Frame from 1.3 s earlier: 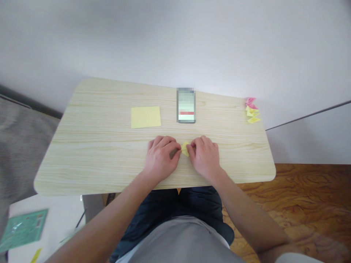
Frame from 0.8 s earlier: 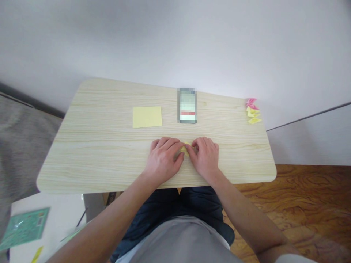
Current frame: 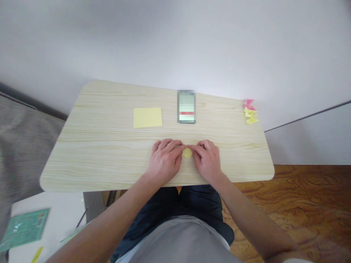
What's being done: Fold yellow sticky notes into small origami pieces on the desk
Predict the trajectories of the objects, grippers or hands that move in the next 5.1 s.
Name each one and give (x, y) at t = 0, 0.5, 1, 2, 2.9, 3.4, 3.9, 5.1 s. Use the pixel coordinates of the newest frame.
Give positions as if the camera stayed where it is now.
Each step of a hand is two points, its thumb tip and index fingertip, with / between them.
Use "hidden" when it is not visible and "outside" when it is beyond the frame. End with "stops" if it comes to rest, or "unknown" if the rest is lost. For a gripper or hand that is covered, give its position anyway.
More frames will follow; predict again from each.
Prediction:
folded yellow origami boat: (187, 152) (187, 177) (187, 178) (189, 144) (185, 123) (185, 124) (186, 122) (186, 121)
left hand: (181, 153)/(189, 147) (181, 186)/(189, 173) (181, 187)/(188, 183) (185, 147)/(185, 146) (184, 122)/(183, 120) (180, 123)/(183, 121) (183, 123)/(182, 121) (184, 122)/(183, 124)
right hand: (194, 151)/(189, 147) (192, 186)/(186, 171) (191, 188)/(187, 180) (193, 146)/(192, 143) (189, 121)/(188, 120) (191, 123)/(189, 122) (190, 122)/(190, 115) (191, 120)/(189, 121)

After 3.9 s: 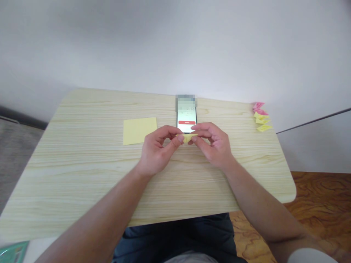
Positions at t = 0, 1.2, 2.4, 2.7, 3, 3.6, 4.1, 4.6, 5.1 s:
right hand: (193, 139)/(193, 129) (195, 136)/(192, 136) (189, 143)/(190, 144) (189, 144)/(189, 144) (190, 143)/(192, 145) (194, 140)/(191, 136) (194, 139)/(193, 134) (193, 139)/(192, 134) (192, 141)/(194, 140)

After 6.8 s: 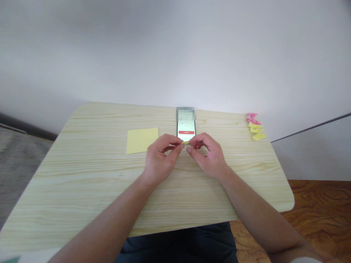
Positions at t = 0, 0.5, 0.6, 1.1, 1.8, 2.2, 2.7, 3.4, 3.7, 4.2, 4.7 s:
folded yellow origami boat: (186, 143) (185, 144) (185, 144) (185, 143) (188, 144) (187, 147) (187, 150) (188, 150) (188, 151) (189, 147) (189, 147)
left hand: (183, 146)/(183, 144) (183, 147)/(182, 145) (182, 147)/(182, 145) (183, 148)/(182, 144) (185, 149)/(185, 143) (183, 147)/(186, 146) (184, 150)/(185, 148) (186, 151)/(186, 151) (185, 151)/(187, 147) (179, 149)/(186, 146) (187, 156)/(188, 151)
right hand: (190, 150)/(190, 144) (190, 149)/(190, 146) (190, 149)/(191, 148) (187, 152)/(186, 147) (189, 150)/(191, 143) (187, 157)/(189, 141) (188, 155)/(187, 150) (189, 154)/(189, 152) (190, 152)/(189, 148) (195, 148)/(197, 146) (191, 148)/(197, 144)

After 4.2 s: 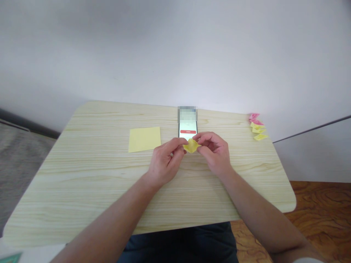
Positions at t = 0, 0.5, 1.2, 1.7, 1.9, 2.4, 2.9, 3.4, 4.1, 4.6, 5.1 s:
folded yellow origami boat: (191, 146) (191, 146) (187, 149) (188, 149) (188, 149) (188, 148) (189, 150) (189, 148) (191, 147) (191, 146) (190, 156)
left hand: (181, 148)/(188, 145) (189, 155)/(190, 150) (186, 148)/(185, 147) (188, 148)/(187, 150) (188, 148)/(186, 150) (187, 147)/(185, 148) (188, 149)/(186, 152) (187, 149)/(186, 152) (188, 149)/(187, 150) (188, 149)/(189, 147) (190, 151)/(193, 153)
right hand: (197, 147)/(199, 145) (193, 147)/(199, 143) (189, 151)/(190, 147) (190, 149)/(191, 147) (190, 149)/(191, 143) (191, 148)/(191, 149) (190, 148)/(194, 153) (190, 151)/(192, 153) (192, 149)/(197, 155) (191, 148)/(194, 154) (196, 155)/(192, 142)

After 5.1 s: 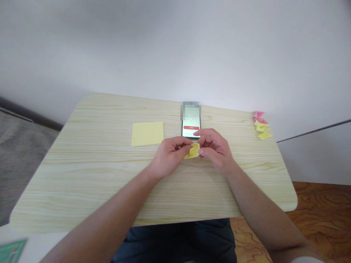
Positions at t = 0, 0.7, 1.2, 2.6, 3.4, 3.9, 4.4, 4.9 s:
folded yellow origami boat: (193, 151) (194, 140) (194, 140) (192, 142) (191, 142) (191, 140) stops
left hand: (193, 147)/(195, 149) (194, 148)/(191, 137) (193, 145)/(191, 141) (192, 144)/(186, 141) (192, 144)/(188, 136) (191, 141)/(188, 144) (186, 137)/(186, 139) (188, 138)/(187, 140)
right hand: (199, 151)/(196, 137) (199, 140)/(198, 137) (196, 143)/(199, 140) (196, 144)/(199, 135) (195, 145)/(196, 149) (201, 138)/(197, 146) (203, 136)/(198, 143) (201, 139)/(200, 137)

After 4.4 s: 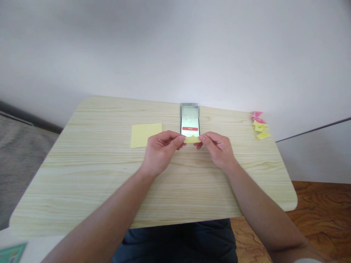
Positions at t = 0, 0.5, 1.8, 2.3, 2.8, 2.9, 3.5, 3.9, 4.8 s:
folded yellow origami boat: (191, 140) (192, 139) (191, 144) (194, 144) (198, 150) (197, 151) (198, 153) (196, 154) (199, 150)
left hand: (185, 138)/(185, 140) (186, 139)/(185, 141) (190, 143)/(188, 144) (190, 144)/(188, 143) (192, 152)/(193, 153) (192, 153)/(193, 154) (192, 154)/(195, 152) (189, 155)/(195, 154) (189, 153)/(196, 150)
right hand: (201, 137)/(196, 144) (200, 140)/(199, 138) (195, 146)/(197, 149) (197, 147)/(199, 150) (208, 152)/(204, 152) (206, 153)/(202, 153) (201, 154)/(199, 155) (201, 154)/(199, 155) (212, 155)/(207, 155)

